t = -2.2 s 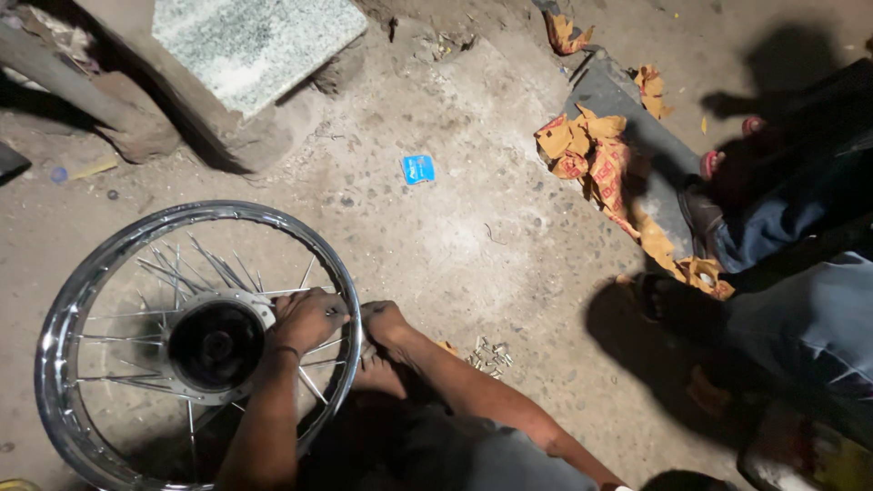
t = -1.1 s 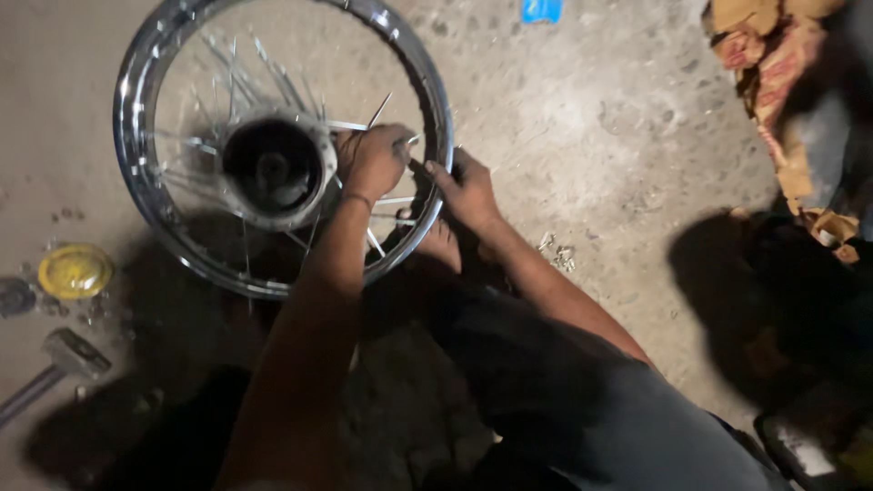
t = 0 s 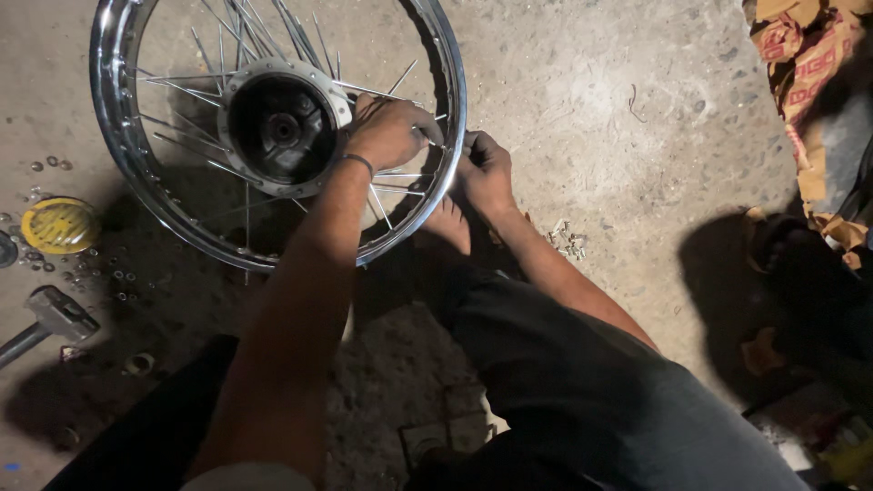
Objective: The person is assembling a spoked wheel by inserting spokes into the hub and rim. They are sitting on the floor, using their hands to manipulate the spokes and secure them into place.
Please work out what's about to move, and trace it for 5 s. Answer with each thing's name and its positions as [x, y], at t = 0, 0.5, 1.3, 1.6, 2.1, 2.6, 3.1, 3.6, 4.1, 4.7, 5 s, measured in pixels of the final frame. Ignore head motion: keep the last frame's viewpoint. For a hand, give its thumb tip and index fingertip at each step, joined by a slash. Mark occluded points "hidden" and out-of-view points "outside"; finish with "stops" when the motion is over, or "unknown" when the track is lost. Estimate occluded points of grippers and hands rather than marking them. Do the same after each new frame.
left hand: [427, 141]/[438, 145] [424, 142]/[433, 144] [430, 147]/[426, 142] [428, 146]/[425, 141] [430, 146]/[425, 139] [428, 142]/[426, 139] [428, 145]/[422, 142] [430, 145]/[423, 142] [430, 143]/[423, 139] [395, 165]/[397, 158] [415, 140]/[416, 126]
right hand: [452, 153]/[454, 144] [450, 150]/[451, 148] [445, 177]/[441, 163] [442, 189]/[438, 161] [436, 195]/[438, 149] [427, 195]/[436, 151] [427, 195]/[438, 145] [430, 197]/[440, 148] [429, 196]/[439, 147] [535, 227]/[538, 218] [562, 226]/[572, 219]

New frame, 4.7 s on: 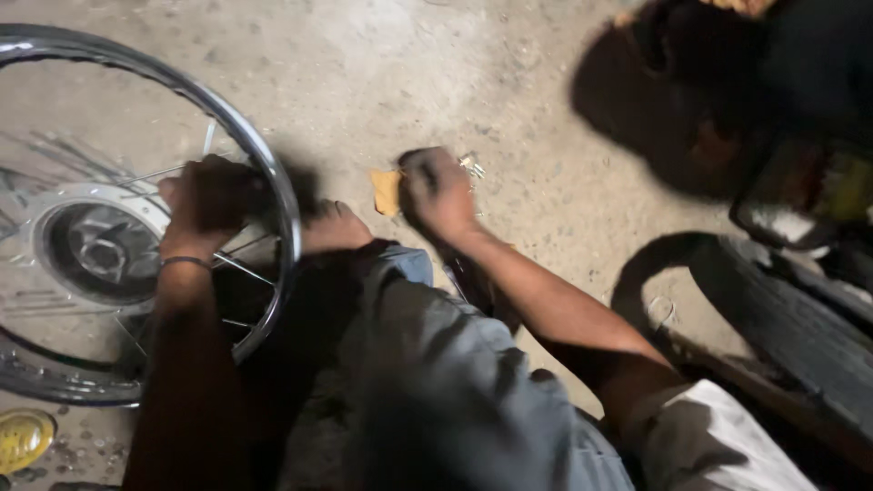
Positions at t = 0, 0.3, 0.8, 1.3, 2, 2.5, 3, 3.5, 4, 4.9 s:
chrome spoked wheel with hub: [106, 229] [91, 237] [99, 238] [102, 240] [100, 240] [106, 237] [105, 236] [104, 241] [121, 217] [105, 206]
left hand: [256, 196]/[256, 187] [246, 165]/[235, 152] [251, 158]/[258, 147] [256, 160]/[255, 148] [255, 161]/[254, 151] [247, 157]/[251, 143] [245, 155]/[244, 139] [254, 178]/[257, 164] [269, 178]/[263, 169] [160, 335]/[168, 342]
right hand: [412, 172]/[409, 162] [447, 148]/[452, 136] [443, 152]/[445, 133] [444, 148]/[447, 133] [450, 154]/[460, 136] [291, 130]/[288, 128] [271, 128]/[266, 130] [288, 150]/[284, 149] [288, 115]/[292, 148] [255, 130]/[275, 132]

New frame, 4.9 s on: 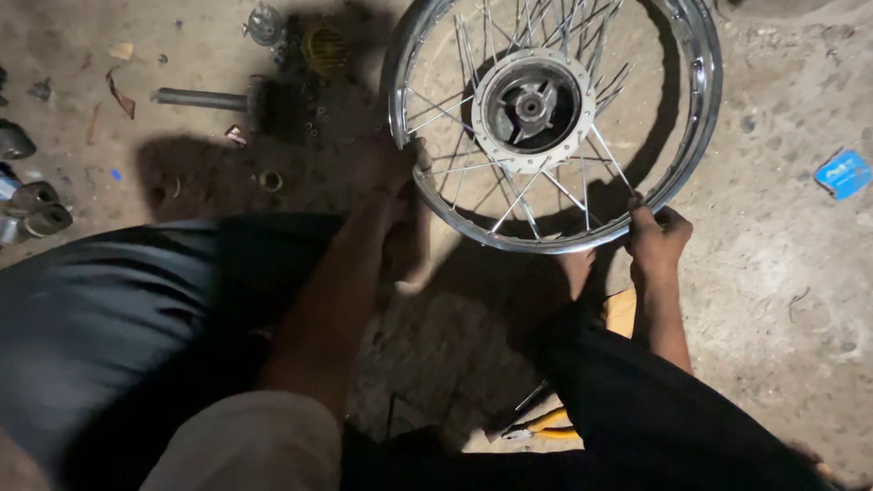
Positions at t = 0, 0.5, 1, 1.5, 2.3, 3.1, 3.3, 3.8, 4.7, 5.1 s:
chrome spoked wheel with hub: [543, 98] [537, 97] [536, 102] [534, 104] [523, 107] [531, 114] [527, 113] [505, 122] [514, 121] [513, 118]
left hand: [423, 148]/[407, 151] [420, 153]/[415, 156] [418, 138]/[412, 146] [411, 135]/[405, 145] [405, 178]/[396, 194] [446, 215]/[449, 234] [444, 255]/[429, 253] [586, 184]/[582, 187] [590, 222]/[598, 225] [589, 221]/[600, 224]
right hand: [636, 200]/[634, 213] [637, 189]/[638, 201] [634, 189]/[631, 198] [630, 180]/[629, 197] [598, 222]/[596, 230] [593, 239]/[585, 255] [587, 240]/[580, 257] [756, 311]/[766, 309] [616, 253]/[620, 241] [613, 246]/[612, 239]

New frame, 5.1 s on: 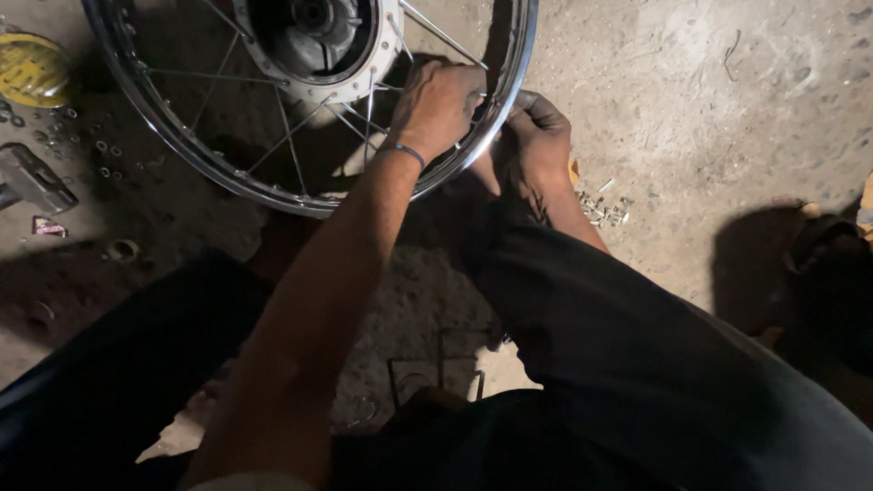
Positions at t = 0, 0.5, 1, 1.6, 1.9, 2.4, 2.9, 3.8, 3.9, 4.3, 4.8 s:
left hand: [468, 93]/[481, 89] [466, 99]/[484, 91] [466, 101]/[475, 93] [471, 104]/[476, 100] [475, 102]/[479, 97] [480, 104]/[474, 92] [479, 102]/[475, 102] [424, 171]/[422, 154] [443, 160]/[428, 128] [445, 116]/[442, 85] outside
right hand: [509, 104]/[503, 98] [506, 103]/[503, 99] [500, 117]/[498, 109] [494, 124]/[500, 111] [492, 124]/[500, 112] [494, 129]/[500, 125] [495, 128]/[499, 124] [467, 133]/[472, 141] [467, 134]/[469, 142] [467, 138]/[467, 139] [464, 140]/[462, 145]

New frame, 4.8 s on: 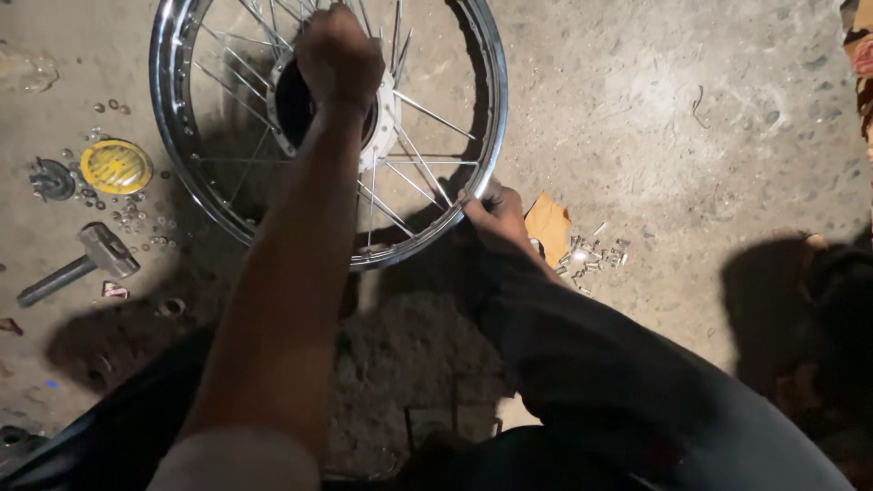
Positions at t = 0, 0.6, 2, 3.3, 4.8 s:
left hand: [365, 30]/[354, 22] [409, 73]/[413, 67] [442, 156]/[450, 112] [470, 145]/[477, 141] [476, 143]/[474, 141]
right hand: [464, 198]/[463, 202] [463, 199]/[463, 203] [435, 238]/[441, 221] [624, 260]/[631, 257] [497, 149]/[482, 153]

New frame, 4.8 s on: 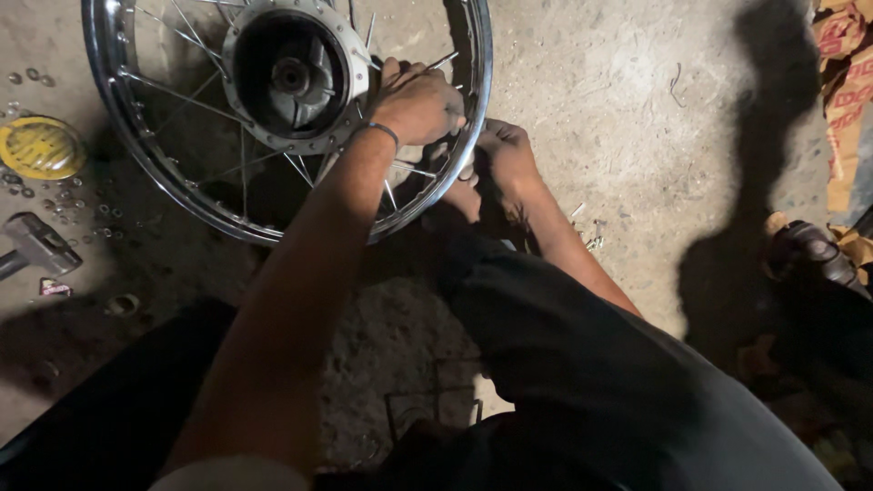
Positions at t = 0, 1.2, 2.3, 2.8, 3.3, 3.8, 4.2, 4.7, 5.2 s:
chrome spoked wheel with hub: [288, 71] [288, 68] [288, 74] [305, 75] [303, 64] [296, 64] [291, 76] [294, 79] [322, 61]
left hand: [457, 125]/[455, 123] [445, 103]/[450, 87] [439, 147]/[439, 146] [432, 153]/[439, 140] [447, 138]/[450, 125] [447, 137]/[455, 127] [446, 131]/[453, 124] [446, 138]/[452, 130] [267, 59]/[244, 31]
right hand: [478, 131]/[463, 135] [476, 128]/[463, 131] [447, 191]/[448, 206] [593, 240]/[604, 230] [592, 213]/[608, 208] [500, 132]/[498, 131] [482, 137]/[481, 131] [493, 146]/[484, 139] [470, 119]/[484, 124]

